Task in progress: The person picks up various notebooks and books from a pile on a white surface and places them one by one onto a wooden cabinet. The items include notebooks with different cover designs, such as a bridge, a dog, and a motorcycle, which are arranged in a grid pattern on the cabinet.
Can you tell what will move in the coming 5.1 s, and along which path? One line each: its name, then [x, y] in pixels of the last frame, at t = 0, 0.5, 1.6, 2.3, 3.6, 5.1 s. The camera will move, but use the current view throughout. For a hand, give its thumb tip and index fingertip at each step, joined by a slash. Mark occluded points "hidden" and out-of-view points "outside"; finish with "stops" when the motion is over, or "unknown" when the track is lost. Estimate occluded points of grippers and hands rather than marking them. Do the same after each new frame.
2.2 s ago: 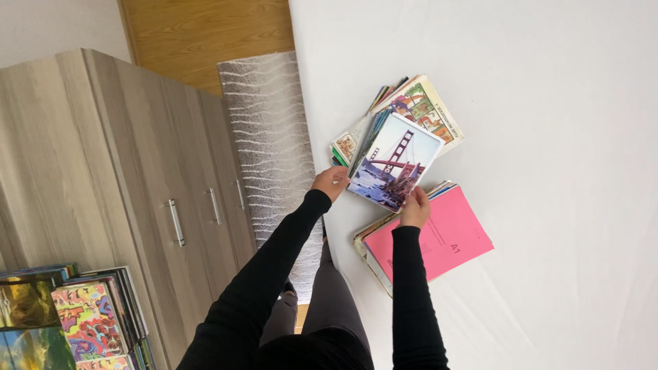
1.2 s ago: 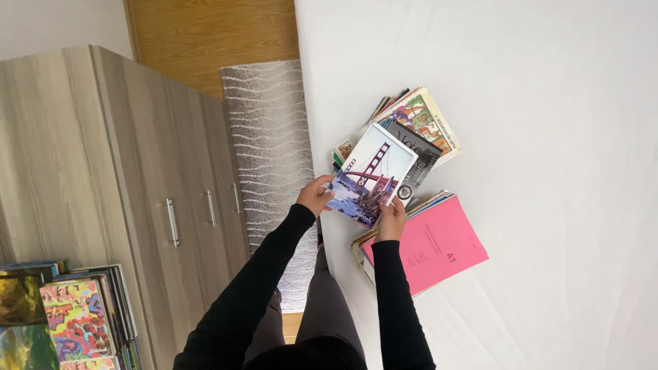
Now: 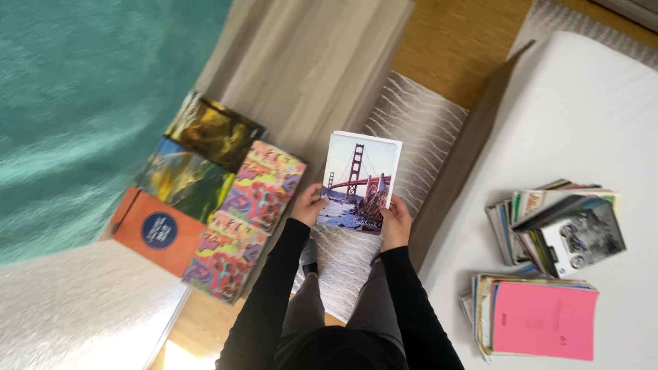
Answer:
bridge cover notebook: [359, 182] [261, 193] [180, 216] [164, 215] [159, 235] [159, 235]
motorcycle cover notebook: [581, 239] [581, 239] [581, 239] [581, 239] [581, 239] [527, 230]
left hand: [327, 200]/[326, 187] [258, 217]/[252, 206] [208, 243]/[202, 240] [179, 243]/[175, 240] [296, 194]/[299, 192] [483, 224]/[481, 213]
right hand: [382, 208]/[385, 193] [305, 212]/[303, 198] [234, 209]/[230, 197] [232, 208]/[229, 200] [343, 202]/[342, 195] [513, 264]/[521, 262]

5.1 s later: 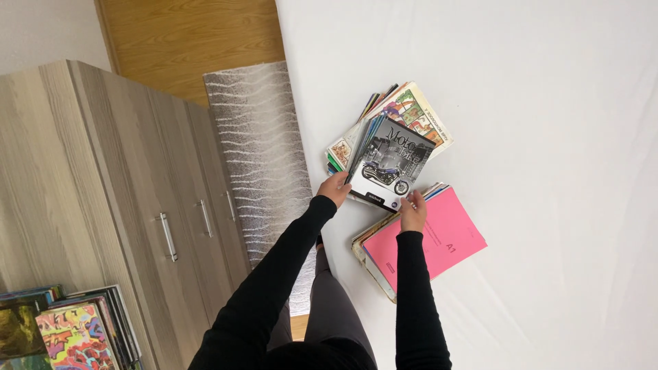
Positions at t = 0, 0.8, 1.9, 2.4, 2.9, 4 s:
motorcycle cover notebook: [391, 164] [379, 172] [193, 243] [95, 281] [54, 294] [67, 281]
left hand: [350, 185]/[346, 172] [351, 192]/[351, 183] [224, 235]/[219, 224] [156, 271]/[150, 264] [122, 287]/[121, 280] [122, 285]/[119, 280]
right hand: [404, 199]/[414, 189] [394, 203]/[399, 195] [256, 238]/[254, 219] [183, 253]/[178, 242] [126, 244]/[123, 239] [121, 232]/[116, 227]

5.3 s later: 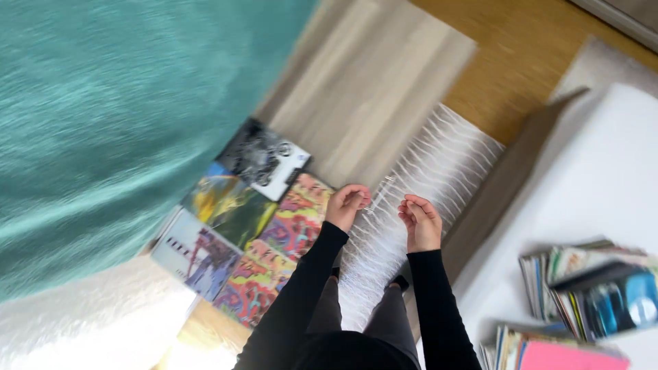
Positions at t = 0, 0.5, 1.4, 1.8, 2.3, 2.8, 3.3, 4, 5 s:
blue car cover notebook: [620, 303] [620, 303] [598, 291] [593, 286] [605, 300] [588, 280] [484, 237] [341, 209] [259, 205]
left hand: [361, 194]/[365, 191] [467, 252]/[472, 252] [531, 280]/[530, 269] [526, 271]/[523, 260] [535, 286]/[534, 277] [517, 262]/[520, 244] [430, 236]/[425, 218] [322, 228]/[315, 217] [266, 226]/[258, 224]
right hand: [412, 204]/[409, 198] [510, 284]/[509, 277] [546, 327]/[552, 322] [543, 318]/[548, 313] [558, 330]/[562, 323] [564, 321]/[568, 309] [498, 282]/[502, 268] [386, 232]/[384, 218] [305, 197]/[302, 188]

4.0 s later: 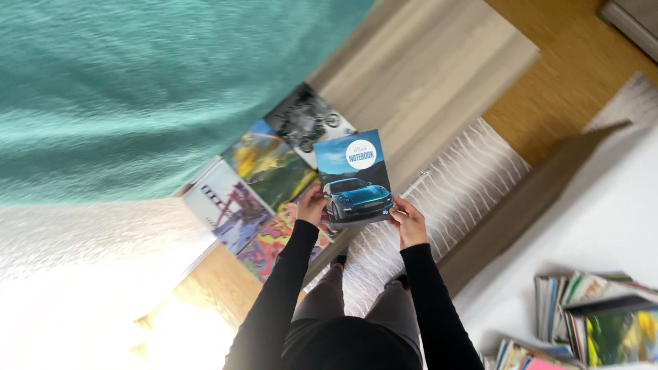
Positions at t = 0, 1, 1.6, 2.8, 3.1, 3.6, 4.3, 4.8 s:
blue car cover notebook: [354, 178] [273, 158] [269, 155] [259, 164] stops
mountain and rainbow cover notebook: [624, 339] [624, 339] [624, 339] [624, 339] [624, 339] [624, 339] [577, 306] [568, 308]
left hand: [329, 198]/[323, 185] [274, 185]/[265, 181] [274, 184]/[265, 179] [394, 193]/[397, 193] [461, 233]/[463, 232] [544, 304]/[545, 303] [521, 286]/[522, 271] [521, 293]/[520, 281]
right hand: [392, 211]/[393, 197] [319, 161]/[318, 152] [319, 159]/[317, 151] [431, 210]/[429, 204] [492, 265]/[490, 259] [547, 340]/[547, 334] [532, 334]/[536, 330] [520, 328]/[524, 326]

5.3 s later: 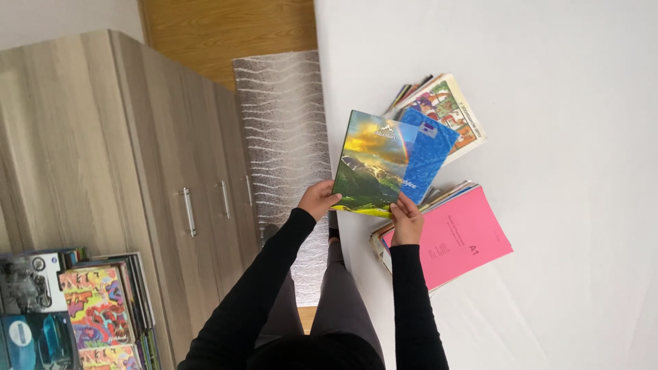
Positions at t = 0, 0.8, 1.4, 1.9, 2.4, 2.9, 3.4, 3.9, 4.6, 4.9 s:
mountain and rainbow cover notebook: [374, 164] [210, 198] [106, 250] [63, 270] [64, 272] [50, 279] [25, 295] stops
left hand: [339, 196]/[340, 182] [224, 220]/[222, 210] [149, 262]/[144, 255] [129, 282]/[122, 277] [116, 287]/[111, 280] [103, 291]/[102, 286] [86, 287]/[82, 281] [118, 243]/[123, 238] [287, 231]/[293, 226] [339, 218]/[343, 215]
right hand: [393, 206]/[397, 192] [270, 209]/[267, 193] [177, 228]/[173, 217] [126, 229]/[117, 225] [132, 222]/[122, 218] [126, 227]/[110, 224] [115, 231]/[109, 228] [153, 228]/[148, 223] [330, 237]/[328, 229] [391, 230]/[391, 223]

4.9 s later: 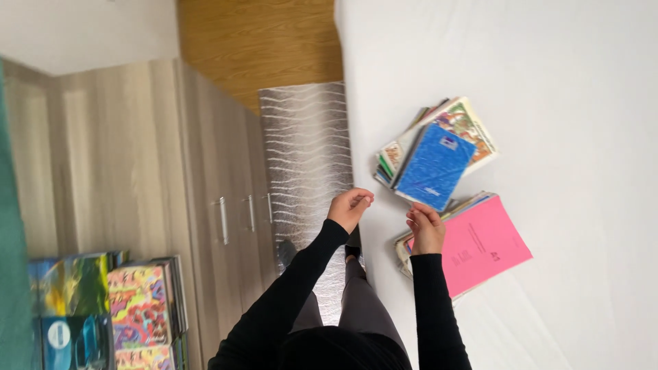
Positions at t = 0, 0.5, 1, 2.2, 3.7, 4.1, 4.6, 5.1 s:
plain blue notebook: [436, 168] [426, 150] [423, 148] [313, 212] [149, 281] [148, 281] [141, 294] [141, 294]
left hand: [369, 199]/[372, 197] [388, 173]/[385, 164] [390, 170]/[387, 161] [289, 231]/[289, 214] [150, 312]/[148, 305] [148, 311]/[144, 307] [169, 282]/[169, 278] [243, 238]/[246, 234]
right hand: [416, 212]/[416, 205] [435, 197]/[443, 186] [423, 193]/[427, 185] [352, 216]/[352, 207] [209, 258]/[210, 239] [211, 256]/[216, 240] [226, 249]/[223, 244] [292, 228]/[290, 222]

